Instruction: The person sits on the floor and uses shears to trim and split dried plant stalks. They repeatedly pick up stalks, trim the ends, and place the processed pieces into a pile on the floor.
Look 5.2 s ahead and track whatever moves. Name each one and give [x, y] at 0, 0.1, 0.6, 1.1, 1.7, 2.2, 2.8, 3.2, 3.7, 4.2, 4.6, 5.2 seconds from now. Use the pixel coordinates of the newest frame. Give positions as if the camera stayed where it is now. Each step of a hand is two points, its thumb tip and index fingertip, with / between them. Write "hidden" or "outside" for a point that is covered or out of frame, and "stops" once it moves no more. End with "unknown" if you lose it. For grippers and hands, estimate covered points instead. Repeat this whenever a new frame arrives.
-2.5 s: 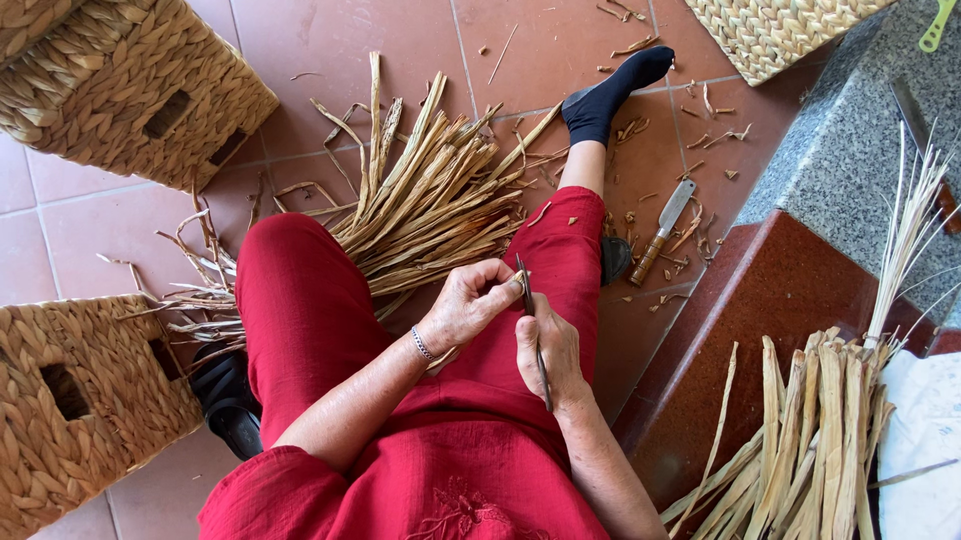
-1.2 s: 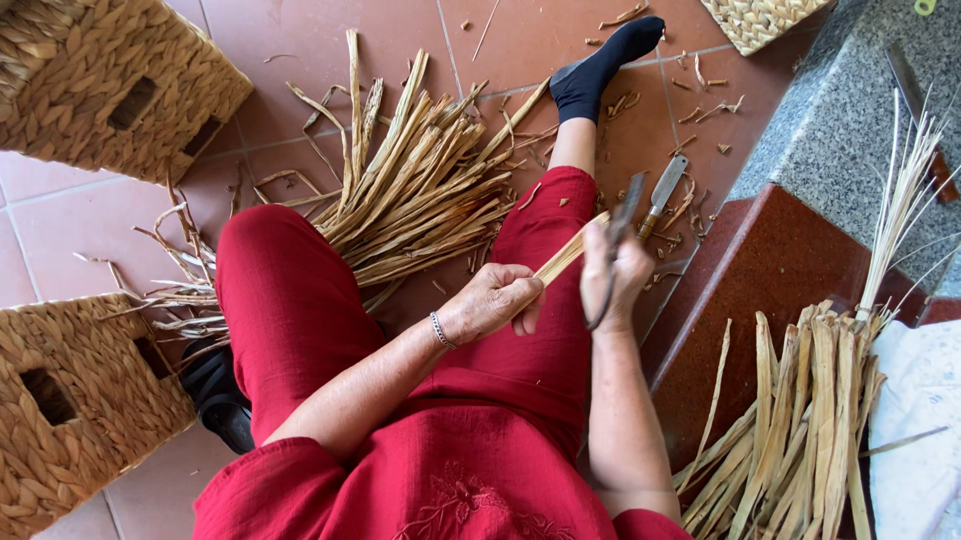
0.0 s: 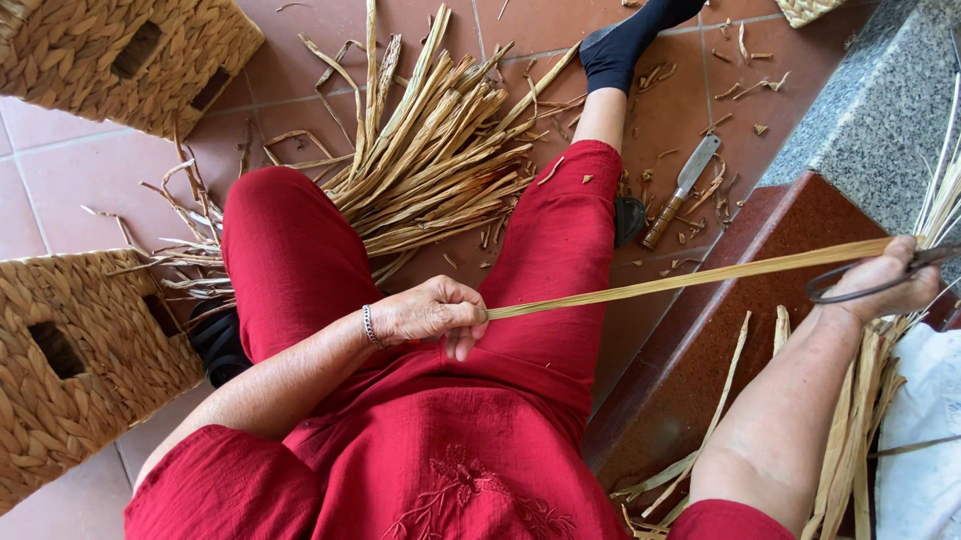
large metal shears: [901, 267] [909, 269] [820, 251] [599, 315] [611, 283] [574, 267] [583, 254] [671, 279] [784, 515] [720, 534] [731, 437] [605, 259]
long flat dried stalk: [683, 280] [687, 284] [536, 266] [559, 247] [558, 251] [546, 263] [560, 252] [608, 303] [784, 446] [747, 464] hidden hidden
thick dried stalk: hidden hidden hidden hidden hidden hidden hidden hidden hidden hidden [437, 229] [511, 205]
left hand: [480, 314]/[475, 337] [478, 315]/[473, 337] [480, 263]/[509, 282] [507, 268]/[520, 282] [494, 263]/[514, 284] [506, 291]/[518, 306] [486, 323]/[484, 346] [479, 344]/[490, 352] [461, 297]/[473, 298] [443, 205]/[446, 205] [444, 237]/[447, 226] [492, 219]/[499, 204]
right hand: [924, 225]/[918, 230] [928, 229]/[925, 232] [811, 219]/[808, 226] [567, 318]/[580, 268] [594, 275]/[573, 279] [559, 248]/[546, 255] [569, 233]/[562, 238] [665, 252]/[662, 251] [762, 498]/[765, 507] [706, 512]/[714, 525] [712, 422]/[716, 419] [586, 243]/[582, 237]

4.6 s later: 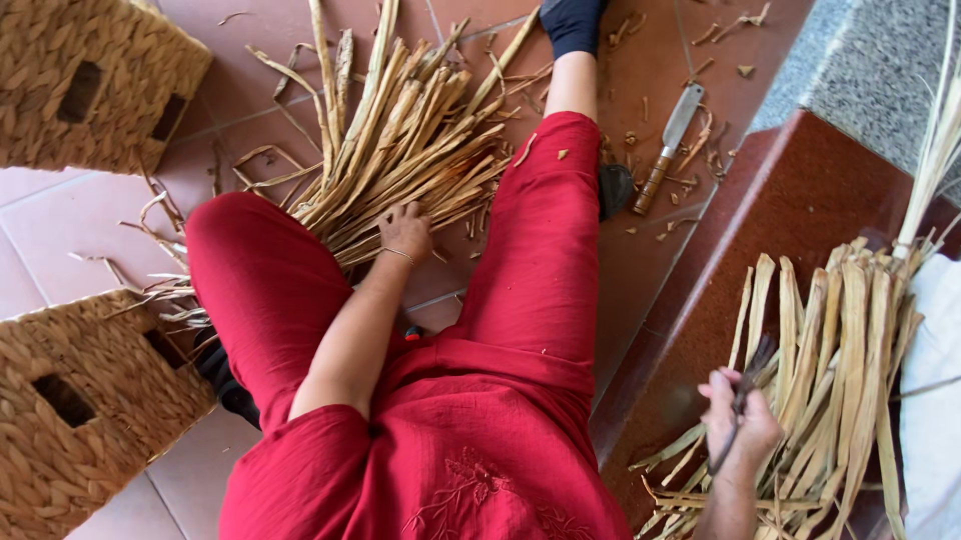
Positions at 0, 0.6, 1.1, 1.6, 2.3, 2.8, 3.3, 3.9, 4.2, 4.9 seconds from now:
large metal shears: [740, 393] [585, 232] [594, 221] [580, 239] [626, 229] [659, 230] [598, 240] [594, 230] [611, 226] [866, 221]
thick dried stalk: [420, 222] [486, 188] [526, 225] [523, 223] [528, 225] [537, 235] [554, 218] [543, 212] [545, 209] [544, 162]
left hand: [429, 229]/[430, 217] [468, 205]/[474, 189] [519, 241]/[522, 223] [518, 228]/[524, 215] [497, 238]/[506, 230] [489, 246]/[507, 248] [502, 249]/[507, 244] [503, 246]/[506, 248] [500, 244]/[501, 247] [454, 218]/[459, 219]
right hand: [720, 380]/[724, 376] [562, 219]/[559, 212] [558, 217]/[560, 209] [542, 231]/[545, 224] [585, 223]/[591, 194] [610, 210]/[624, 184] [542, 233]/[567, 200] [538, 235]/[562, 205] [563, 230]/[591, 205] [828, 195]/[872, 180]

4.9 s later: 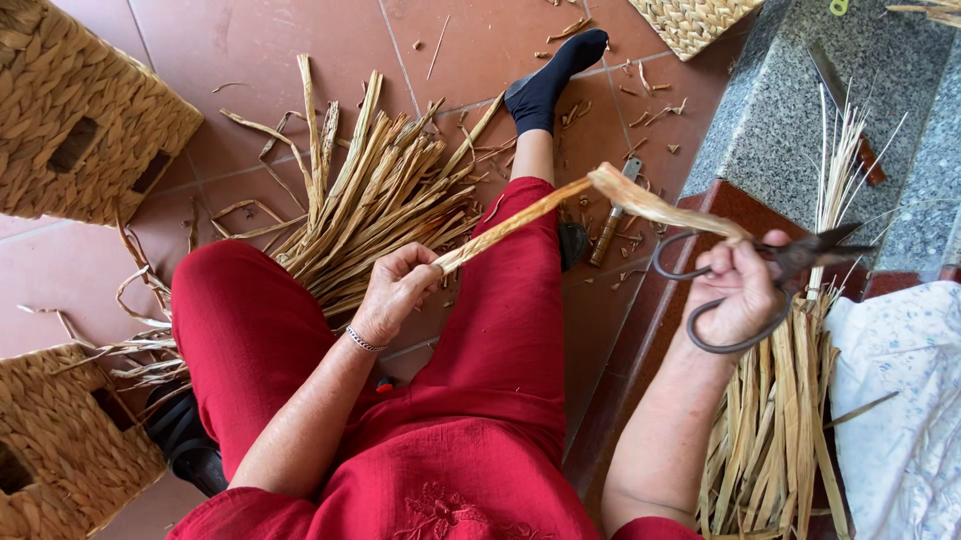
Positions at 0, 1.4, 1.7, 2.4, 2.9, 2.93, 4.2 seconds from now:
large metal shears: [773, 267] [615, 252] [581, 263] [574, 263] [584, 265] [584, 264] [513, 293]
thick dried stalk: [518, 220] [520, 272] [524, 264] [516, 267] [518, 273] [519, 272] [492, 240]
short dried stalk offcut: [668, 212] [619, 131] stops
left hand: [437, 269]/[442, 270] [481, 292]/[488, 287] [507, 286]/[507, 275] [505, 285]/[505, 276] [507, 287]/[516, 276] [508, 286]/[515, 275] [490, 246]/[493, 248]
right hand: [743, 247]/[773, 236] [566, 252]/[587, 234] [531, 270]/[551, 251] [528, 266]/[547, 237] [535, 266]/[556, 240] [534, 265]/[554, 241] [508, 286]/[494, 273]

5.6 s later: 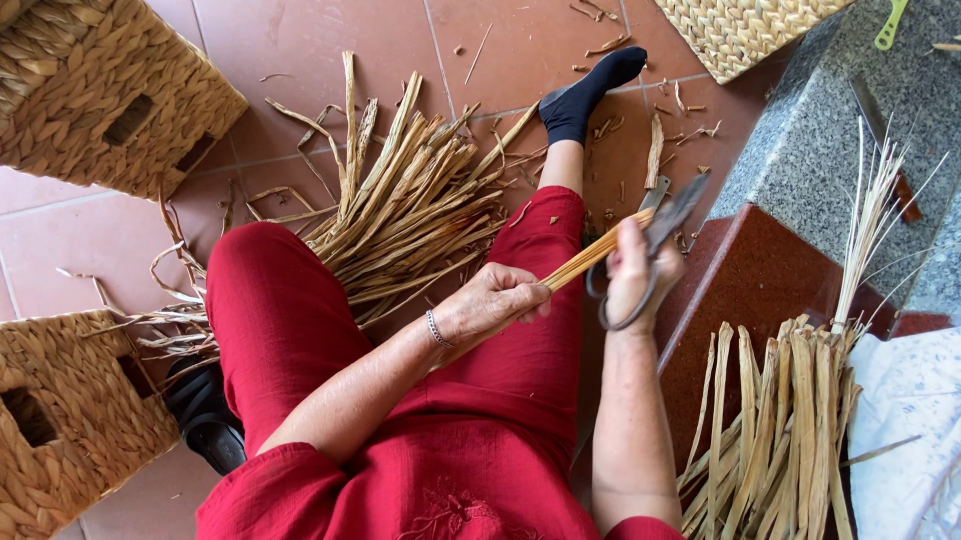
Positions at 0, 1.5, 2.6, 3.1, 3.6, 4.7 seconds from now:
large metal shears: [649, 246] [575, 290] [689, 227] [613, 310] [582, 339] [564, 285]
thick dried stalk: [578, 262] [516, 306] [570, 276] [544, 218] [557, 225] [554, 247]
left hand: [546, 292]/[547, 314] [534, 294]/[534, 313] [509, 319]/[520, 322] [515, 293]/[528, 288] [520, 302]/[516, 306] [526, 323]/[527, 336]
right hand: [631, 222]/[622, 238] [566, 270]/[553, 289] [673, 200]/[670, 210] [586, 297]/[591, 269] [551, 337]/[572, 299] [549, 271]/[538, 279]

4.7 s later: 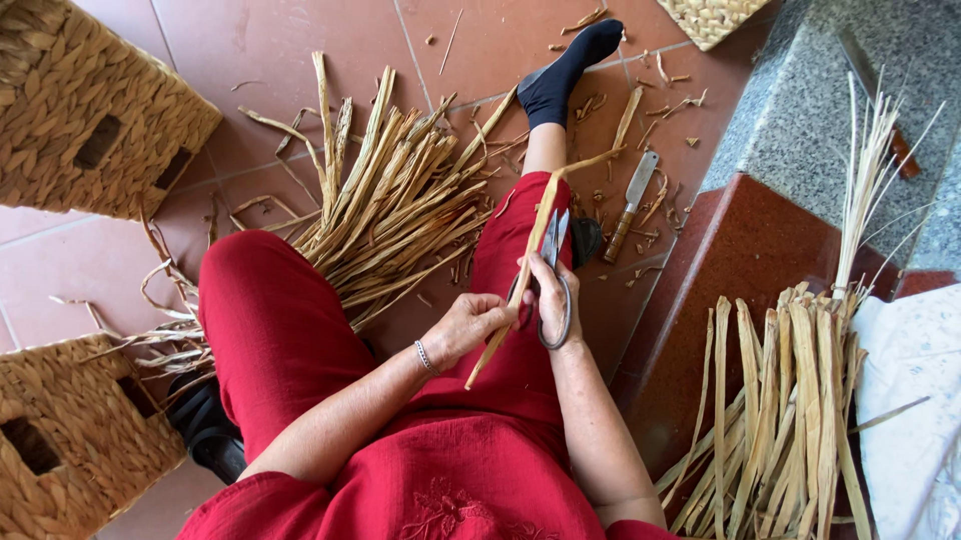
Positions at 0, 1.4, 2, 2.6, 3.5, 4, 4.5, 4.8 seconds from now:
large metal shears: [551, 270] [783, 514] outside [777, 525] [590, 288] [592, 265] [710, 228] [746, 229]
thick dried stalk: [538, 233] [764, 478] [768, 454] [769, 445] hidden hidden hidden hidden
slender dried stalk: hidden hidden hidden [429, 265] [535, 284] [507, 308] [586, 276] [594, 281]
left hand: [514, 312]/[517, 325] [475, 316]/[484, 316] [414, 233]/[417, 234] [444, 263]/[447, 258] [519, 290]/[524, 297] [544, 276]/[545, 301] [521, 319]/[517, 343] [495, 333]/[489, 359]
right hand: [534, 257]/[524, 266] [757, 497]/[767, 518] [757, 516]/outside [755, 497]/[776, 507] [567, 282]/[565, 272] [571, 251]/[569, 263] [692, 209]/[696, 205] [733, 208]/[733, 216]

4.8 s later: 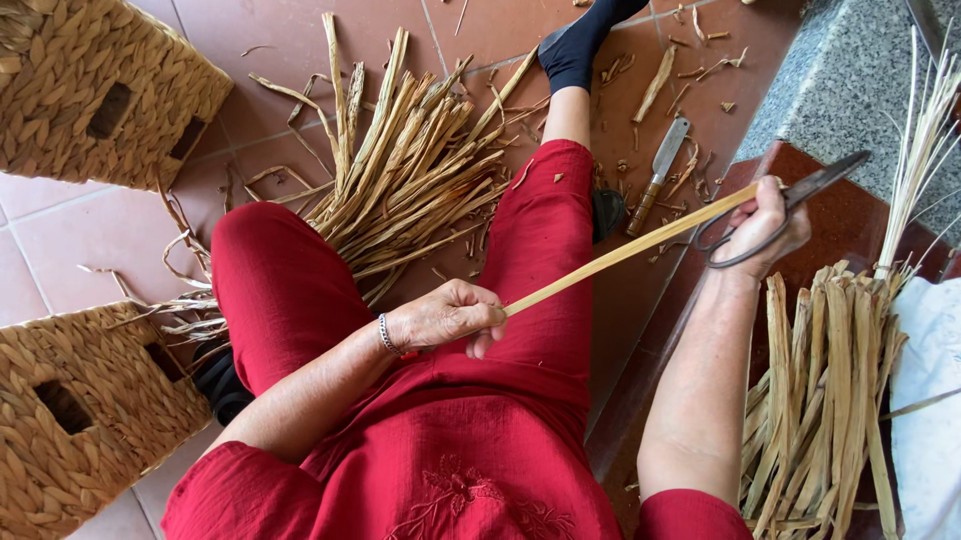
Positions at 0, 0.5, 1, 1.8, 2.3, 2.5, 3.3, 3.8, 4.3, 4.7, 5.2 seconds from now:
large metal shears: [781, 206] [779, 214] [596, 301] [616, 264] [585, 256] [611, 238] [919, 390] [791, 429] [774, 405] [733, 360] [583, 252]
slender dried stalk: [608, 260] [550, 268] [525, 255] [538, 258] [527, 295] [555, 266] [851, 410] [793, 407] [780, 375] [784, 366] hidden
broad pale dried stalk: hidden hidden hidden hidden hidden hidden hidden hidden hidden [432, 228] [466, 179]
left hand: [502, 312]/[495, 338] [479, 301]/[500, 283] [494, 272]/[501, 282] [486, 270]/[493, 294] [506, 318]/[521, 282] [502, 328]/[513, 299] [471, 296]/[480, 284] [442, 253]/[435, 239] [437, 259]/[437, 243] [442, 238]/[442, 235] [448, 204]/[452, 199]
right hand: [767, 182]/[767, 190] [773, 182]/[765, 195] [563, 299]/[568, 257] [602, 258]/[586, 258] [566, 236]/[557, 247] [590, 220]/[590, 224] [900, 365]/[893, 363] [787, 422]/[785, 429] [760, 399]/[768, 414] [709, 347]/[712, 346] [561, 242]/[555, 234]

